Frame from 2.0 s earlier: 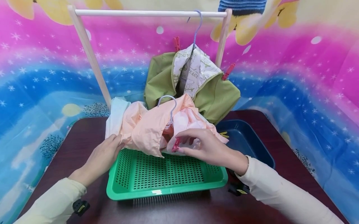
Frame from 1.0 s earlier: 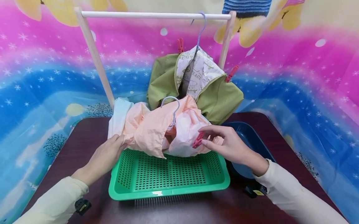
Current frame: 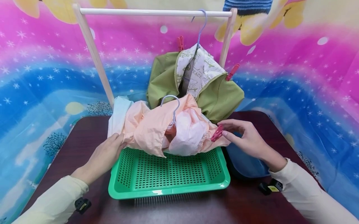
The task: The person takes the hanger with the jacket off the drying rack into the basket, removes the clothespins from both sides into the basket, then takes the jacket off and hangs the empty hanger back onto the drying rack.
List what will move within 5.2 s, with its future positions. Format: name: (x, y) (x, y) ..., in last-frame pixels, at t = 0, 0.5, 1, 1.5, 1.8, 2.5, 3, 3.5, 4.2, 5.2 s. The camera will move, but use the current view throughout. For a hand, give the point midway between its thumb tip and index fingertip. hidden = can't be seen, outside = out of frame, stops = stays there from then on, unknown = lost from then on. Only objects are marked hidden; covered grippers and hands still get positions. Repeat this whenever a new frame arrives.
red clothespin: (217, 134) (225, 131) (229, 127) (233, 127) (234, 129) (231, 134) (233, 137) (233, 140) hidden hidden
left hand: (127, 145) (127, 144) (128, 146) (128, 145) (128, 145) (128, 146) (128, 145) (128, 145) (128, 146) (135, 139)
right hand: (223, 128) (230, 126) (236, 122) (239, 123) (239, 125) (234, 135) (234, 139) (235, 142) (235, 142) (227, 132)

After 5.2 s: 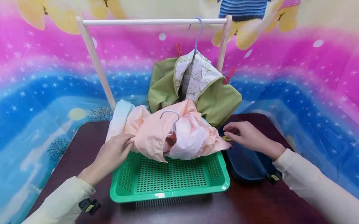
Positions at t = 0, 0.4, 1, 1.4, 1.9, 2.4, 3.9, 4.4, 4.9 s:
peach and light blue jacket: (162, 132) (163, 131) (163, 127) (162, 125) (161, 123) (166, 120) (166, 133) (167, 136) (167, 137)
pale lavender wire hanger: (174, 129) (175, 123) (168, 111) (170, 106) (166, 103) (157, 98) (163, 104) (167, 109) (167, 111)
left hand: (135, 143) (136, 142) (127, 129) (128, 125) (125, 121) (114, 119) (122, 123) (127, 127) (127, 127)
right hand: (226, 134) (218, 134) (211, 119) (191, 115) (198, 111) (220, 107) (198, 152) (200, 167) (198, 167)

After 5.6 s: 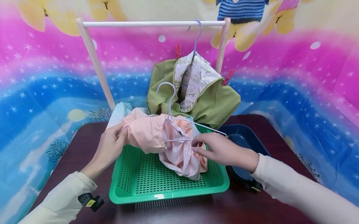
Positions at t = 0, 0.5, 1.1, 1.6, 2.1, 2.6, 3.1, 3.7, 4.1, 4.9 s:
pale lavender wire hanger: (170, 116) (170, 118) (171, 119) (173, 115) (171, 114) (180, 112) (190, 112) (198, 104) (201, 93) (194, 98)
left hand: (129, 132) (128, 133) (128, 133) (131, 119) (130, 120) (122, 126) (112, 127) (121, 118) (149, 131) (179, 171)
right hand: (193, 149) (204, 123) (206, 136) (208, 135) (207, 135) (215, 134) (226, 132) (229, 128) (228, 123) (224, 125)

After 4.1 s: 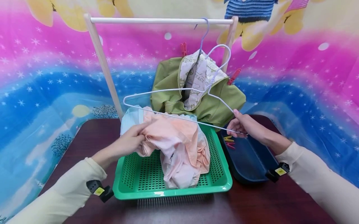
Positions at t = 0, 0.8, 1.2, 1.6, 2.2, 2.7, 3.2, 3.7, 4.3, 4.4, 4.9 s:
pale lavender wire hanger: (206, 92) (199, 97) (196, 97) (195, 96) (186, 96) (185, 88) (181, 83) (175, 73) (168, 57) (166, 54) (154, 44)
left hand: (153, 129) (182, 170) (181, 176) (180, 176) (179, 173) (173, 161) (167, 157) (164, 153) (164, 152) (165, 151) (167, 151)
right hand: (233, 122) (229, 125) (227, 124) (225, 123) (220, 122) (218, 117) (213, 112) (208, 104) (200, 88) (199, 85) (188, 76)

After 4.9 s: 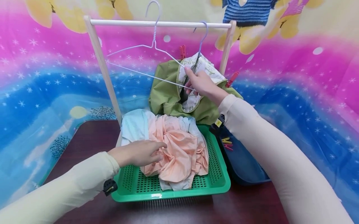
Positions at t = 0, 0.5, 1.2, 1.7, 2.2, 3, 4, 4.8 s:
pale lavender wire hanger: (154, 47) (145, 53) (142, 58) stops
left hand: (166, 152) (166, 154) (164, 148) (156, 132) (143, 121) (135, 126) (130, 120) (146, 107)
right hand: (187, 78) (178, 80) (178, 87) (187, 96) (190, 115) (192, 124) (193, 126) (192, 116)

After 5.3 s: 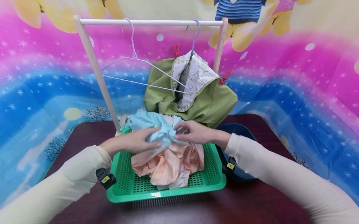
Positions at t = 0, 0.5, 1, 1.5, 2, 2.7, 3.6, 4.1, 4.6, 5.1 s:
peach and light blue jacket: (167, 149) (165, 149) (165, 148) (165, 150) (165, 150) (164, 154) (164, 154) (164, 151) (164, 146) (163, 141)
left hand: (162, 135) (167, 167) (169, 170) (168, 160) (155, 125) (147, 124) (149, 129) (146, 122) (146, 113) (145, 108)
right hand: (175, 134) (172, 155) (173, 158) (174, 148) (184, 125) (182, 125) (180, 124) (180, 119) (177, 112) (176, 109)

